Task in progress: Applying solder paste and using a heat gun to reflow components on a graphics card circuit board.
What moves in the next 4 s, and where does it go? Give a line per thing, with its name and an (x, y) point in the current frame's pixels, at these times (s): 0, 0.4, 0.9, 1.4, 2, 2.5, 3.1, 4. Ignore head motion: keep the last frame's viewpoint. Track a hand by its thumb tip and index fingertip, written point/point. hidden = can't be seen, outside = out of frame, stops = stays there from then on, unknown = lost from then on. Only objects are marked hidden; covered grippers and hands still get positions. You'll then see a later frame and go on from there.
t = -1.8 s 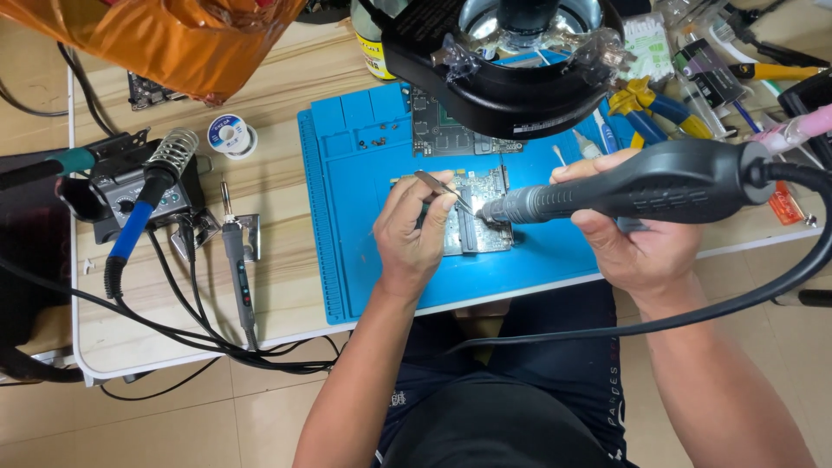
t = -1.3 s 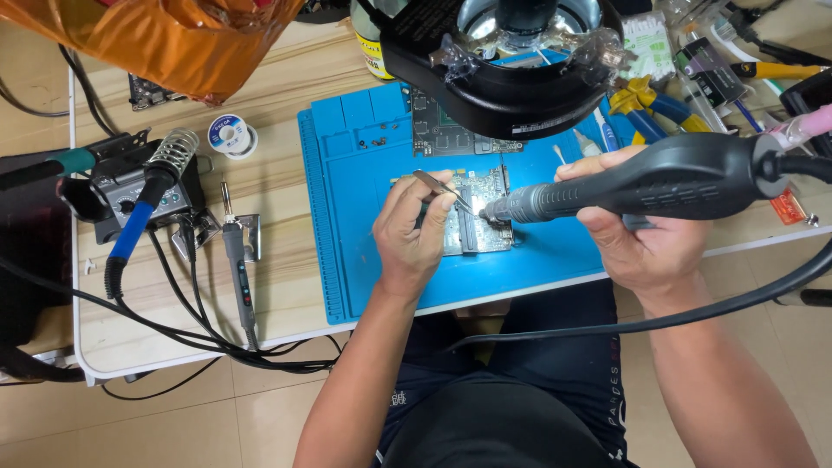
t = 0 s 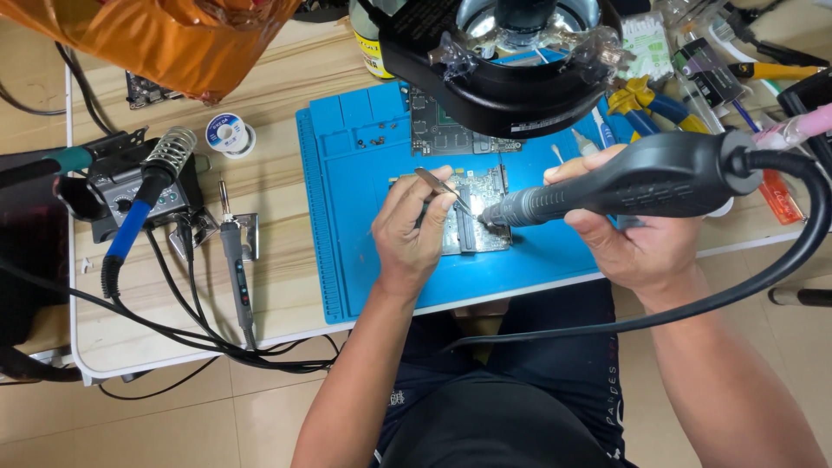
black hot air gun: (625, 185) (630, 183) (618, 191) (608, 198) (605, 195) (609, 190) (604, 188) (614, 183)
right hand: (573, 216)/(582, 167) (575, 214)/(575, 176) (577, 218)/(586, 170) (568, 224)/(581, 175) (568, 219)/(582, 172) (571, 213)/(582, 163) (569, 209)/(578, 162) (577, 212)/(567, 178)

